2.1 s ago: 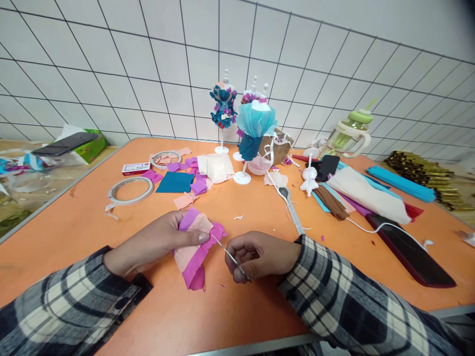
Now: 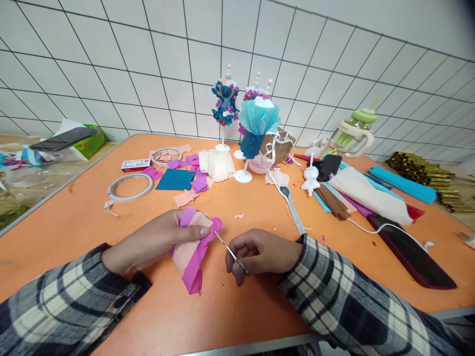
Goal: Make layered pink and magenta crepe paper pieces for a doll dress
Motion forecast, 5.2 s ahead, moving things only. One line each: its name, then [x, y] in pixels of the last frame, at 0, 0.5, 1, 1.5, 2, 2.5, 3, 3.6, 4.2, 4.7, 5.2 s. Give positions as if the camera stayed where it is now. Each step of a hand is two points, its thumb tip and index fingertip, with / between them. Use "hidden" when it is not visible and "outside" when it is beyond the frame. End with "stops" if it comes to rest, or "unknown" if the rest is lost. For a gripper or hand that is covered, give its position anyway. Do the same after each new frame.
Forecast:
layered pink and magenta crepe paper: [192, 248] [195, 245] [196, 245] [197, 246] [199, 247] [201, 250] [201, 250] [202, 249] [201, 246] stops
small metal scissors: [232, 254] [232, 253] [232, 252] [231, 249] [232, 256] [236, 262] [236, 263] [236, 262] [234, 260] [234, 258] [234, 255]
right hand: [232, 275]/[231, 274] [230, 277]/[231, 269] [234, 275]/[232, 270] [232, 272]/[232, 267] [235, 283]/[230, 276] [240, 288]/[229, 281] [242, 300]/[233, 281] [241, 300]/[232, 281] [236, 289]/[229, 281] [238, 283]/[229, 278] [229, 285]/[228, 271]

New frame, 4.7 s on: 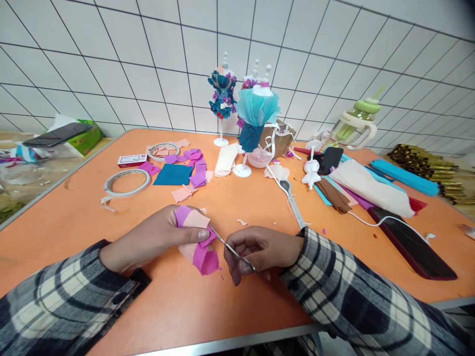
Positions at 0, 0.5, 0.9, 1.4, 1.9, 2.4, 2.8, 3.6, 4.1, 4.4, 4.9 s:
small metal scissors: [232, 252] [232, 249] [233, 246] [233, 249] [234, 255] [229, 243] [229, 243] [230, 249] stops
left hand: [216, 235]/[205, 244] [215, 230]/[216, 238] [215, 227]/[214, 230] [215, 232]/[213, 240] [215, 229]/[217, 218] [217, 224]/[215, 234] [215, 225]/[202, 240] [216, 223]/[205, 234] [217, 226]/[208, 239] [218, 228]/[211, 239] [220, 229]/[214, 241]
right hand: [236, 277]/[228, 272] [227, 279]/[227, 265] [229, 269]/[230, 265] [229, 275]/[236, 263] [232, 291]/[238, 270] [221, 274]/[230, 250] [223, 275]/[233, 255] [225, 274]/[231, 274] [225, 270]/[230, 272] [224, 275]/[231, 272] [223, 279]/[227, 269]

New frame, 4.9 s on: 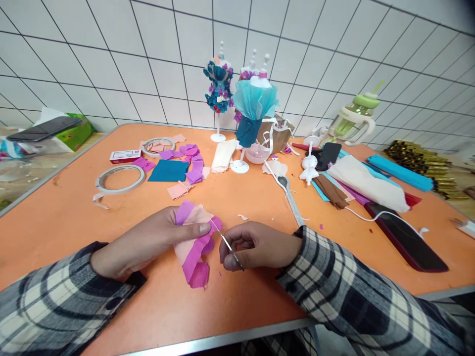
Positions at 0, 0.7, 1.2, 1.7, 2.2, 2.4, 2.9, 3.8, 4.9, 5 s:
left hand: [216, 227]/[210, 239] [216, 224]/[210, 240] [213, 221]/[203, 237] [210, 216]/[199, 228] [213, 220]/[211, 220] [211, 222]/[202, 234] [214, 224]/[205, 240] [215, 226]/[210, 235] [213, 226]/[204, 236] [212, 227]/[202, 237]

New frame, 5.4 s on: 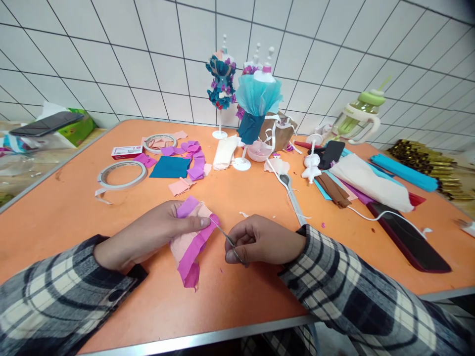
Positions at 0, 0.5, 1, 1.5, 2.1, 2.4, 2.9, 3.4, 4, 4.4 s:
left hand: [215, 221]/[207, 231] [216, 224]/[206, 236] [215, 225]/[213, 233] [214, 226]/[207, 235] [217, 232]/[205, 239] [216, 232]/[203, 240] [211, 223]/[204, 236] [214, 224]/[207, 234] [217, 225]/[203, 237] [217, 226]/[205, 238]
right hand: [221, 272]/[231, 262] [221, 258]/[229, 268] [219, 266]/[222, 260] [220, 269]/[223, 263] [223, 270]/[222, 266] [222, 272]/[222, 266] [223, 267]/[223, 262] [222, 267]/[223, 264] [221, 268]/[223, 263] [222, 275]/[224, 267]

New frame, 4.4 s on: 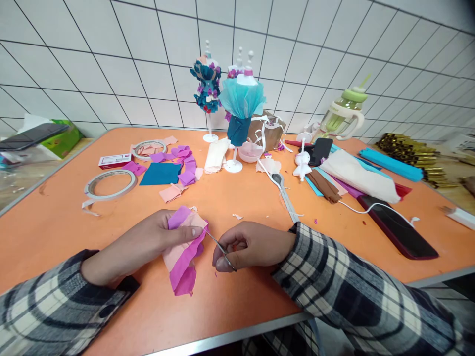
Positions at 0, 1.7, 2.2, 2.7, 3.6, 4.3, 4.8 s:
layered pink and magenta crepe paper: [183, 248] [176, 245] [176, 237] [179, 245] [180, 239] [188, 215] [188, 215]
small metal scissors: [222, 250] [227, 247] [229, 210] [220, 223] [230, 203] [226, 216] [212, 233]
left hand: [208, 231]/[197, 244] [193, 221]/[195, 229] [195, 219]/[190, 230] [200, 224]/[200, 229] [191, 213]/[189, 189] [171, 200]/[178, 197] [202, 234]/[207, 239]
right hand: [214, 280]/[218, 272] [227, 270]/[213, 267] [245, 208]/[230, 206] [235, 222]/[222, 216] [236, 213]/[228, 198] [239, 221]/[225, 209] [219, 232]/[216, 231]

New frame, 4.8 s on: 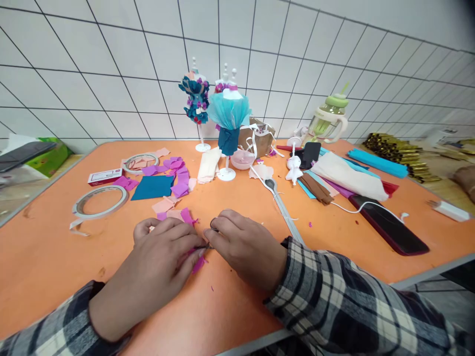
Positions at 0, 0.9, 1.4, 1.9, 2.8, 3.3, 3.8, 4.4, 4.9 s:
small metal scissors: [207, 245] [204, 256] [199, 259] [213, 244] [204, 255] [230, 224] [216, 236] [206, 254] [203, 253]
left hand: [197, 248]/[202, 252] [191, 261]/[194, 270] [184, 265]/[185, 278] [172, 237]/[183, 240] [184, 261]/[190, 271] [150, 226]/[148, 234] [160, 224]/[151, 249] [196, 257]/[193, 271] [186, 258]/[185, 273]
right hand: [214, 244]/[211, 242] [210, 251]/[213, 253] [209, 253]/[212, 256] [229, 231]/[222, 237] [212, 249]/[216, 253] [242, 215]/[236, 223] [232, 226]/[226, 231] [214, 246]/[217, 251] [217, 244]/[218, 251]

